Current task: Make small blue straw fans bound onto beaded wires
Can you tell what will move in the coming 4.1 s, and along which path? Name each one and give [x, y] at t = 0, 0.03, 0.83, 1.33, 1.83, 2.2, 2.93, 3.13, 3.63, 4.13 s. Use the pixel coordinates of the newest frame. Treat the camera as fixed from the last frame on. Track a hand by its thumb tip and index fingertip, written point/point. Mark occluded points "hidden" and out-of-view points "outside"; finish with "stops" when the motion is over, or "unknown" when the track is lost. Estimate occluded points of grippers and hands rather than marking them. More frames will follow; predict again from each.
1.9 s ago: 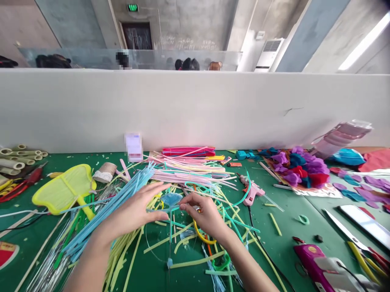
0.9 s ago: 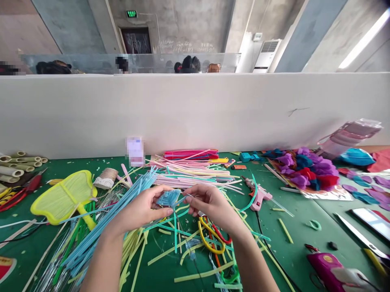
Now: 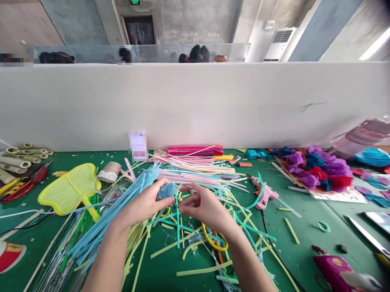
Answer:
blue straw fan on beaded wire hoop: [166, 191] [166, 192] [170, 192] [177, 196] [178, 194] [178, 192] [176, 190] [179, 190] [171, 185] [165, 188]
left hand: [176, 197]/[176, 185] [176, 197]/[176, 184] [180, 195]/[176, 181] [187, 200]/[183, 186] [187, 196]/[186, 194] [188, 190]/[188, 195] [184, 190]/[184, 183] [188, 191]/[186, 185] [180, 186]/[176, 177] [174, 189]/[171, 181]
right hand: [180, 210]/[180, 192] [180, 210]/[180, 192] [194, 183]/[190, 188] [196, 183]/[194, 184] [190, 192]/[192, 182] [189, 190]/[191, 178] [199, 177]/[193, 188] [204, 178]/[196, 186] [184, 175]/[183, 187] [175, 174]/[178, 190]

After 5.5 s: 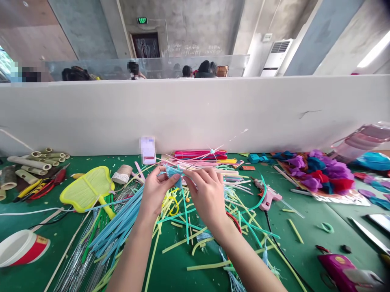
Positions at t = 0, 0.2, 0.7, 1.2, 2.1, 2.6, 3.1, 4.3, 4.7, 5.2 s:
blue straw fan on beaded wire hoop: [173, 172] [174, 173] [175, 172] [169, 173] [182, 184] [186, 190] [184, 181] [176, 178] [183, 181] [185, 179]
left hand: [181, 174]/[173, 169] [183, 174]/[175, 170] [182, 172]/[173, 172] [178, 171]/[169, 172] [182, 186]/[188, 180] [191, 192]/[196, 184] [190, 184]/[192, 178] [184, 176]/[184, 178] [189, 183]/[189, 181] [186, 182]/[187, 172]
right hand: [186, 177]/[183, 171] [189, 176]/[184, 175] [187, 173]/[184, 174] [182, 178]/[177, 176] [194, 188]/[192, 187] [199, 188]/[195, 187] [196, 184]/[194, 186] [187, 175]/[188, 183] [194, 177]/[195, 184] [194, 174]/[192, 179]

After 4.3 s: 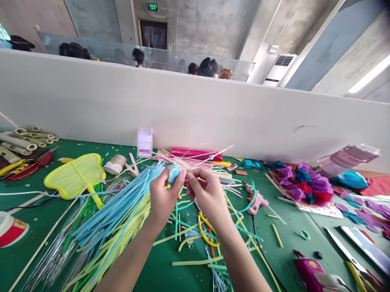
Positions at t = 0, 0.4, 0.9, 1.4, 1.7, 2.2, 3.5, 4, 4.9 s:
blue straw fan on beaded wire hoop: [174, 174] [181, 178] [183, 176] [177, 172] [180, 171] [179, 178] [179, 173] [177, 174] [174, 173]
left hand: [182, 172]/[182, 175] [186, 180]/[187, 178] [184, 179]/[186, 169] [184, 175]/[183, 169] [186, 173]/[184, 172] [192, 175]/[187, 171] [183, 167]/[177, 165] [179, 167]/[176, 167] [177, 165]/[172, 166]
right hand: [186, 172]/[186, 180] [192, 175]/[193, 182] [194, 172]/[191, 177] [194, 176]/[187, 178] [194, 175]/[190, 167] [192, 178]/[186, 176] [218, 176]/[209, 170] [210, 178]/[210, 153] [187, 185]/[186, 175]

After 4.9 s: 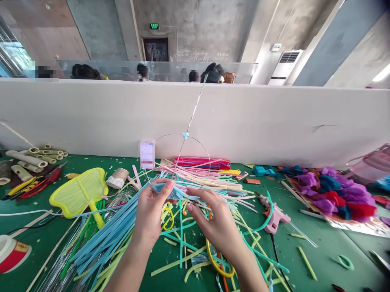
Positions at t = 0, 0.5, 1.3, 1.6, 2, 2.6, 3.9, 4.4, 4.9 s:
blue straw fan on beaded wire hoop: [172, 191] [182, 195] [175, 191] [173, 191] [174, 195] [172, 194] [176, 195] [175, 195] [181, 198]
left hand: [174, 183]/[171, 183] [189, 192]/[185, 188] [183, 186]/[179, 184] [183, 188]/[176, 183] [186, 193]/[182, 188] [181, 193]/[177, 187] [186, 190]/[182, 190] [182, 190]/[180, 191] [195, 194]/[189, 195]
right hand: [187, 206]/[186, 193] [197, 191]/[197, 194] [192, 196]/[191, 199] [191, 197]/[191, 199] [191, 198]/[188, 196] [198, 194]/[191, 195] [196, 195]/[192, 200] [205, 194]/[194, 197] [202, 196]/[197, 204]

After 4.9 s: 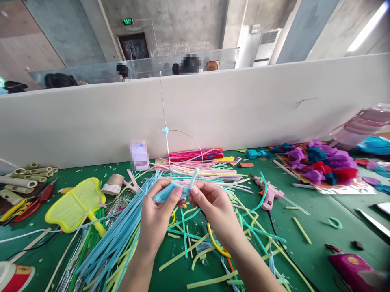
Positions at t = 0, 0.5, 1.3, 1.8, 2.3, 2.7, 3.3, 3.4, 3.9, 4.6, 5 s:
blue straw fan on beaded wire hoop: [172, 191] [170, 191] [170, 192] [170, 192] [173, 191] [170, 198] [179, 202] [179, 202] [174, 208] [162, 218] [147, 222]
yellow plastic fly swatter: [76, 204] [76, 204] [76, 204] [76, 204] [76, 204] [76, 204] [76, 204] [76, 204] [72, 207] [70, 211] [70, 211]
left hand: [184, 186]/[180, 188] [180, 184]/[178, 186] [183, 186]/[179, 186] [181, 185]/[177, 185] [183, 187]/[179, 185] [180, 199]/[180, 193] [92, 226]/[87, 225] [93, 229]/[92, 229] [94, 227]/[88, 233] [115, 226]/[119, 221] [151, 217]/[155, 208]
right hand: [191, 186]/[188, 195] [192, 192]/[188, 192] [195, 190]/[191, 189] [192, 192]/[188, 187] [192, 191]/[189, 188] [189, 189]/[186, 183] [192, 190]/[190, 185] [193, 190]/[190, 184] [185, 196]/[184, 190] [175, 206]/[175, 199] [161, 220]/[165, 201]

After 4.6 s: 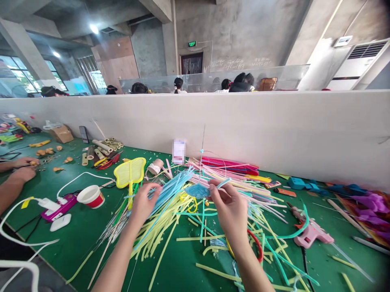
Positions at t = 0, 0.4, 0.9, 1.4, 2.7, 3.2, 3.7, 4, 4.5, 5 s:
blue straw fan on beaded wire hoop: [197, 191] [185, 191] [185, 187] [189, 187] [191, 187] [200, 187] [203, 186] [204, 182] [202, 177] [203, 182]
left hand: [160, 189]/[160, 188] [189, 189]/[190, 187] [187, 186]/[186, 183] [192, 187]/[193, 183] [200, 184]/[197, 185] [199, 180]/[198, 187] [206, 177]/[203, 190] [206, 174]/[203, 188] [201, 167]/[204, 174] [203, 171]/[203, 175]
right hand: [210, 185]/[209, 183] [198, 190]/[200, 182] [200, 188]/[197, 191] [202, 186]/[200, 190] [205, 188]/[203, 194] [211, 185]/[208, 193] [213, 186]/[211, 192] [215, 185]/[214, 190] [229, 177]/[225, 178] [218, 188]/[214, 182]

